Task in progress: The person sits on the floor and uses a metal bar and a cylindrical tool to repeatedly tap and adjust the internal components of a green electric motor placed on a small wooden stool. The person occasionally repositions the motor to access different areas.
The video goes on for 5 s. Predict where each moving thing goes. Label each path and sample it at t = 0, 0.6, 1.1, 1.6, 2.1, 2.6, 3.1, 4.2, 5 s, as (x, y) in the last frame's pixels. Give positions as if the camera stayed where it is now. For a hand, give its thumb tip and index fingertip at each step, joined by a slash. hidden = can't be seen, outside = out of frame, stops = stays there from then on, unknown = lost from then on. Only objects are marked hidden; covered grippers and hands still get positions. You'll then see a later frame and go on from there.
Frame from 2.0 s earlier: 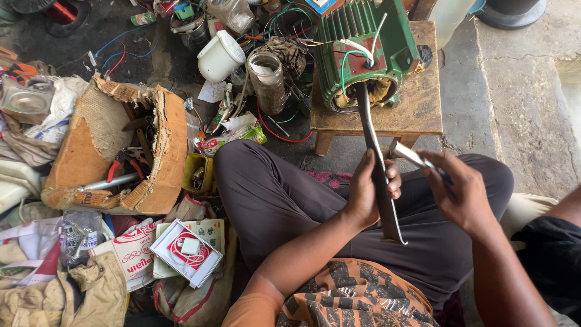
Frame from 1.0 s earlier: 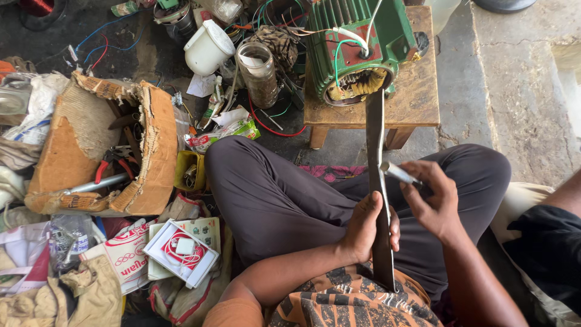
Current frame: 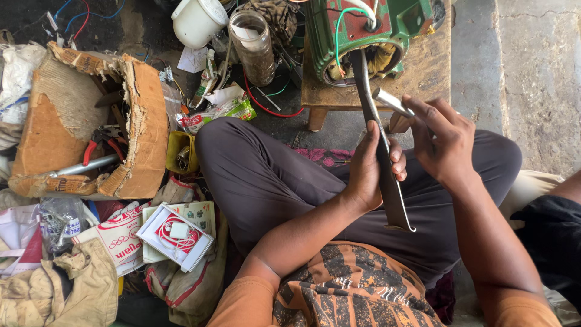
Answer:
shiny cylindrical steel tool: (399, 107) (396, 75) (399, 71) (399, 69) (401, 69) (402, 69) (384, 77) (396, 68) (394, 69)
right hand: (415, 119)/(406, 97) (410, 87)/(400, 66) (413, 81)/(405, 60) (414, 79)/(408, 60) (413, 76)/(410, 56) (414, 76)/(411, 59) (399, 89)/(387, 70) (412, 80)/(403, 61) (406, 78)/(398, 57)

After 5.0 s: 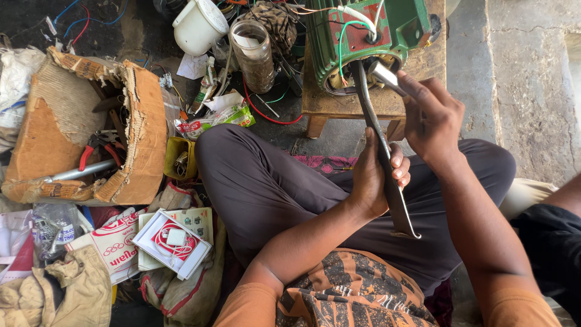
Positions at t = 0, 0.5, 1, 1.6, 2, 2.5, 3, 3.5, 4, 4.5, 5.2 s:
shiny cylindrical steel tool: (396, 84) (396, 83) (396, 84) (382, 91) (397, 81) (382, 88) (391, 82) (399, 78) (401, 78) (389, 86) (395, 83)
left hand: (365, 129)/(388, 152) (365, 129)/(384, 148) (364, 131)/(387, 148) (364, 135)/(388, 157) (368, 130)/(389, 152) (364, 131)/(387, 156) (367, 136)/(388, 156) (367, 134)/(392, 156) (368, 139)/(395, 163) (366, 138)/(391, 159) (366, 138)/(391, 159)
right hand: (407, 92)/(401, 72) (410, 92)/(403, 75) (411, 92)/(404, 75) (400, 101)/(386, 82) (413, 91)/(405, 73) (400, 100)/(386, 82) (406, 94)/(396, 71) (414, 90)/(407, 74) (418, 91)/(410, 72) (405, 98)/(394, 80) (414, 98)/(401, 75)

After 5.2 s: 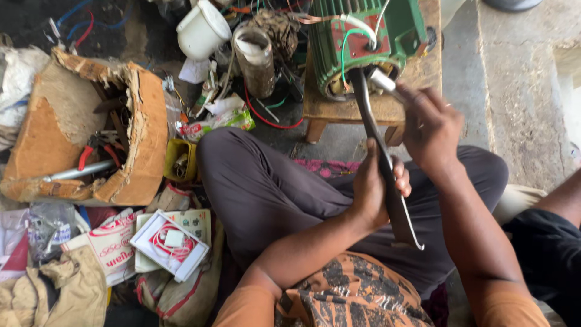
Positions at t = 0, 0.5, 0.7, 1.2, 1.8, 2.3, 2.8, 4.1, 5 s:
long flat dark metal bar: (384, 159) (380, 156) (378, 153) (379, 151) (377, 153) (380, 155) (380, 168) (378, 152) (381, 171)
shiny cylindrical steel tool: (394, 89) (389, 93) (398, 89) (385, 91) (394, 92) (381, 93) (384, 100) (385, 93) (384, 100)
left hand: (366, 141)/(389, 162) (364, 133)/(385, 148) (361, 127)/(385, 145) (363, 131)/(383, 147) (358, 130)/(383, 150) (363, 133)/(386, 152) (362, 148)/(386, 175) (361, 128)/(382, 157) (368, 155)/(389, 175)
right hand: (412, 103)/(400, 81) (402, 104)/(393, 83) (414, 104)/(404, 87) (404, 105)/(390, 86) (410, 108)/(402, 85) (399, 110)/(386, 90) (403, 113)/(390, 93) (403, 120)/(390, 91) (398, 118)/(389, 96)

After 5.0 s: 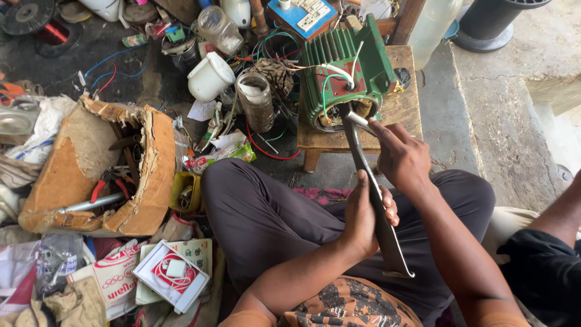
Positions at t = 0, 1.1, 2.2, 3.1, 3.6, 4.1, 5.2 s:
long flat dark metal bar: (370, 188) (368, 182) (367, 175) (366, 184) (366, 185) (368, 183) (366, 178)
shiny cylindrical steel tool: (368, 125) (390, 120) (371, 127) (364, 128) (389, 120) (367, 130) (387, 121)
left hand: (357, 174)/(378, 192) (354, 168)/(377, 186) (349, 152)/(366, 166) (351, 169)/(374, 194) (350, 171)/(372, 194) (355, 167)/(376, 184) (356, 164)/(371, 180)
right hand: (382, 141)/(371, 121) (401, 130)/(396, 113) (384, 147)/(373, 123) (380, 144)/(367, 123) (398, 129)/(396, 110) (379, 142)/(371, 123) (392, 134)/(395, 115)

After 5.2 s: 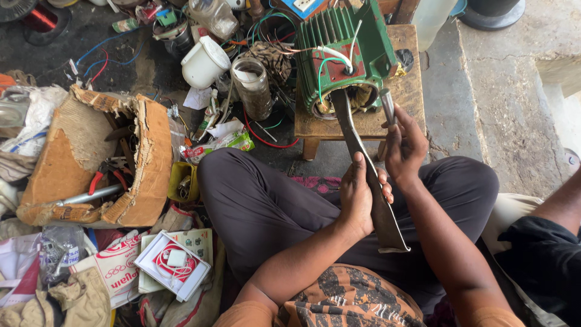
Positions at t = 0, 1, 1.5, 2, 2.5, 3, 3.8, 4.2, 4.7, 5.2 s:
shiny cylindrical steel tool: (389, 110) (365, 122) (364, 122) (391, 109) (376, 116) (390, 109) (385, 114) (390, 110) (364, 124) (383, 110)
right hand: (394, 123)/(398, 103) (374, 134)/(369, 114) (375, 134)/(370, 114) (395, 124)/(397, 107) (385, 128)/(382, 108) (396, 121)/(397, 103) (389, 127)/(391, 108) (394, 123)/(396, 104) (376, 136)/(370, 117) (388, 124)/(389, 105)

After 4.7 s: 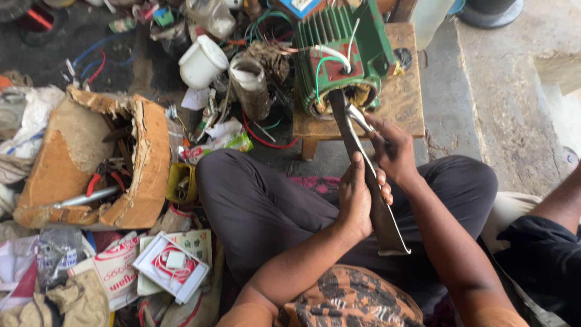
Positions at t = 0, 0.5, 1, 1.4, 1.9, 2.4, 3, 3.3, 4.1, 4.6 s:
shiny cylindrical steel tool: (363, 123) (382, 109) (378, 112) (366, 120) (372, 113) (366, 117) (392, 104) (364, 118) (393, 104) (368, 118)
right hand: (375, 134)/(369, 115) (386, 122)/(387, 104) (385, 125)/(383, 106) (379, 133)/(370, 113) (382, 127)/(377, 112) (375, 129)/(370, 109) (391, 121)/(394, 101) (377, 131)/(371, 113) (396, 120)/(402, 98) (374, 131)/(372, 111)

